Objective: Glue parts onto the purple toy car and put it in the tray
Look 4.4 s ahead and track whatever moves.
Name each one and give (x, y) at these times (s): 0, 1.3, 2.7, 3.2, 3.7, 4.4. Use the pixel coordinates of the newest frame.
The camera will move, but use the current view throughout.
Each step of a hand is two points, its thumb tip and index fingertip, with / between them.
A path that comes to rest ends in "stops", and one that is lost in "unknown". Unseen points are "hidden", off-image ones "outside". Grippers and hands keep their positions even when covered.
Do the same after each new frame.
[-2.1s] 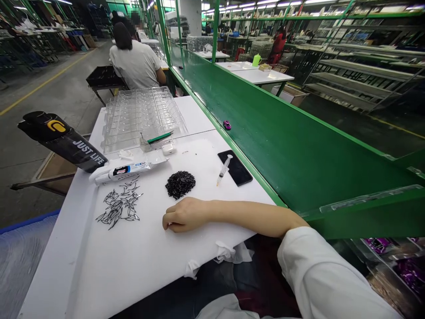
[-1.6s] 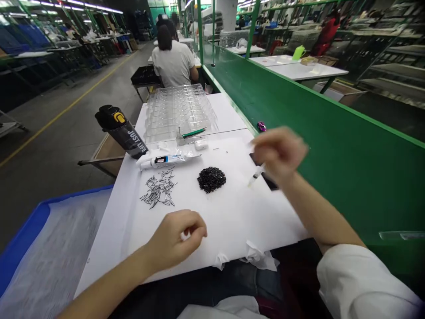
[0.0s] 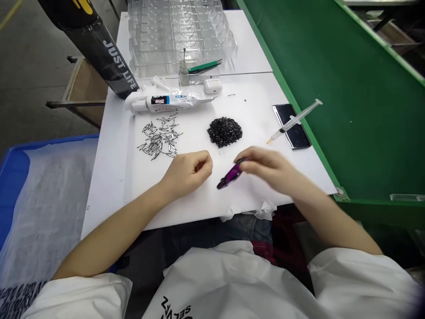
glue syringe: (295, 121) (275, 165) hidden hidden (279, 177) (281, 180)
left hand: (210, 166)/(208, 174) (216, 176)/(217, 173) stops
right hand: (234, 168)/(230, 171) (282, 157)/(274, 177) unknown

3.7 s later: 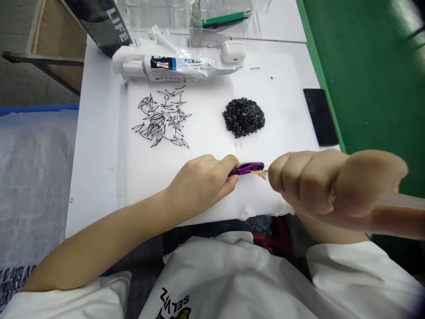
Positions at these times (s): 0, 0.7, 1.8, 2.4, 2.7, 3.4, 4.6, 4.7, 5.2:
glue syringe: (339, 191) (332, 191) (344, 119) stops
small black plastic part: hidden hidden hidden hidden (249, 133) (248, 134) (248, 172) (247, 173) (244, 174)

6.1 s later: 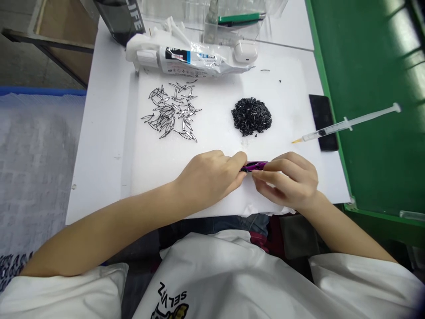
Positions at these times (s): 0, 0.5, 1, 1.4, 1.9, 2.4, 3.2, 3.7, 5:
purple toy car: (254, 166) (253, 177) (249, 176) (249, 176) (249, 176) (249, 176) (249, 176) (249, 176) (254, 182)
white tissue: (248, 210) (248, 210) (248, 210) (232, 207) (231, 228) (241, 231) (238, 225) (255, 209) (255, 209)
small clear black-edged window piece: hidden hidden hidden hidden (251, 243) (249, 241) (288, 230) (322, 220) (259, 178)
left hand: (242, 173)/(238, 166) (236, 186)/(246, 169) (225, 239)/(227, 232) (231, 216)/(221, 193) (233, 221)/(231, 232) (252, 245)/(244, 237) (243, 237)/(239, 236) (215, 241)/(229, 227) (248, 182)/(258, 179)
right hand: (257, 171)/(258, 175) (264, 148)/(260, 149) (204, 108)/(203, 109) (287, 199)/(286, 208) (257, 245)/(261, 249) (255, 243)/(251, 245) (247, 232)/(247, 233) (323, 219)/(333, 219) (282, 175)/(273, 162)

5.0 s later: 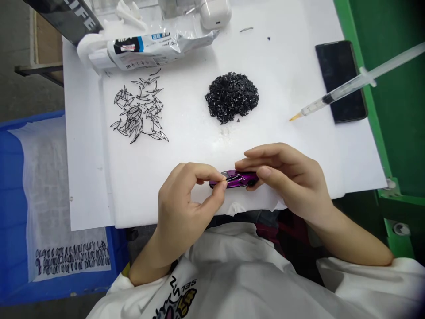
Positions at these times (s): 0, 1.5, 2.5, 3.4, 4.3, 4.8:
left hand: (219, 183)/(223, 181) (220, 194)/(229, 172) (219, 195)/(228, 173) (212, 193)/(210, 165) unknown
right hand: (256, 171)/(247, 156) (258, 195)/(247, 176) (243, 195)/(236, 173) (259, 194)/(251, 177) unknown

